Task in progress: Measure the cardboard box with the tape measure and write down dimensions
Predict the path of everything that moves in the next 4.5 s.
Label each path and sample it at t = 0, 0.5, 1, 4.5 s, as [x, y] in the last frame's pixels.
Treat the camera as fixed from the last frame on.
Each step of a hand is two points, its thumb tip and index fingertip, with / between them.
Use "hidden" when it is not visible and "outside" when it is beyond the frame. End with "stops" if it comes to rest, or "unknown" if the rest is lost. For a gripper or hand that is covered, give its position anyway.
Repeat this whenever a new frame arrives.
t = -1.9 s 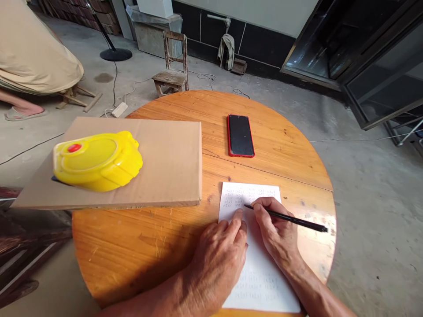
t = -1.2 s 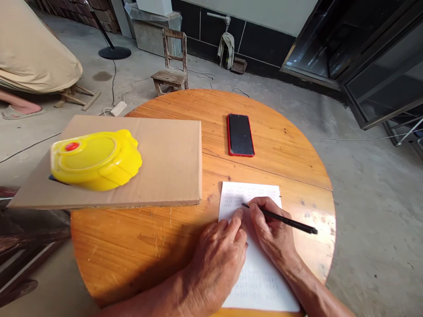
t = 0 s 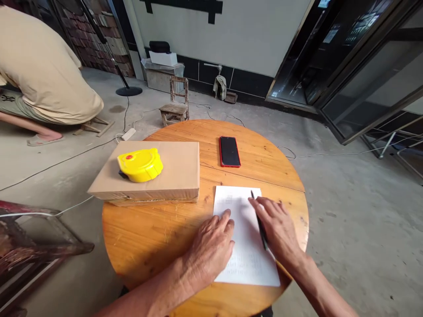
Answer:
black pen: [260, 221] [247, 224] stops
brown cardboard box: [151, 173] [151, 173] [151, 173] [160, 220]
left hand: [228, 239]/[234, 225] [225, 269]/[232, 253] [231, 268]/[237, 250] [57, 242]/[35, 208]
right hand: [261, 213]/[246, 201] [274, 242]/[262, 227] [269, 234]/[262, 224] unknown

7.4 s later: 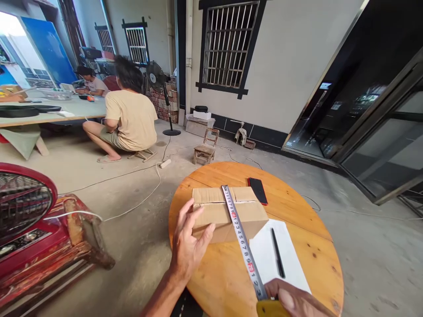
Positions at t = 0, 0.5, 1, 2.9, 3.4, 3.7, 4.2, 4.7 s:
yellow tape measure: hidden [302, 309] [278, 235] [255, 309] [240, 260] [233, 239] [225, 214] [210, 190]
brown cardboard box: [228, 214] [226, 213] [222, 214] [224, 213] [220, 208] stops
left hand: [209, 222]/[203, 207] [206, 224]/[197, 205] [190, 215]/[189, 204] [194, 226]/[191, 209] [180, 229]/[182, 222] [181, 230]/[181, 223] [195, 240]/[197, 220] [196, 216]/[199, 204]

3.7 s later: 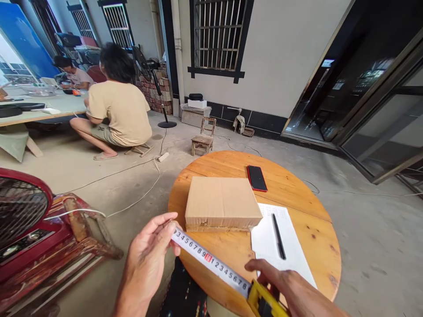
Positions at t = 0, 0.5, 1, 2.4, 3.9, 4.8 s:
black pen: [278, 236] [278, 236] [278, 236] [357, 257] [289, 226] [287, 226]
yellow tape measure: [233, 229] [224, 204] [207, 180] stops
left hand: [177, 223]/[178, 217] [194, 232]/[194, 213] [195, 207]/[197, 196] [257, 285]/[272, 268] [260, 239]/[266, 238] [259, 238]/[265, 242]

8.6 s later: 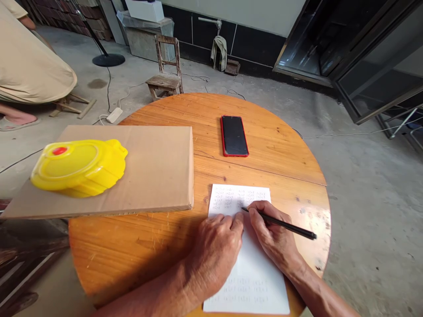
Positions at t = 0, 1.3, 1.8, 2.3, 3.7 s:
black pen: [279, 223] [279, 222] [284, 220] [281, 220] [255, 220]
left hand: [234, 228]/[241, 221] [235, 228]/[242, 218] [236, 228]/[242, 217] [236, 228]/[242, 216] [235, 255]/[238, 244]
right hand: [253, 210]/[250, 216] [254, 208]/[251, 214] [257, 208]/[255, 214] [256, 208]/[253, 214] [275, 219]/[253, 201]

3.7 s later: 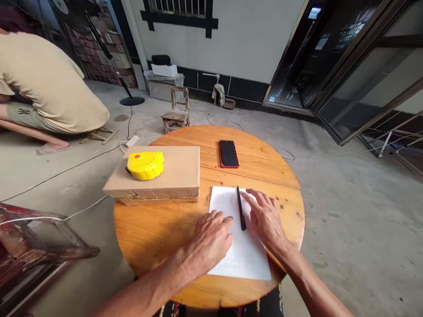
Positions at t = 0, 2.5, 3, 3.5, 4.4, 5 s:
yellow tape measure: [145, 165] [145, 165] [145, 165] [145, 165] [145, 165] [170, 156]
left hand: [229, 233]/[231, 227] outside outside outside [99, 288]/[117, 258] [108, 183]/[118, 169]

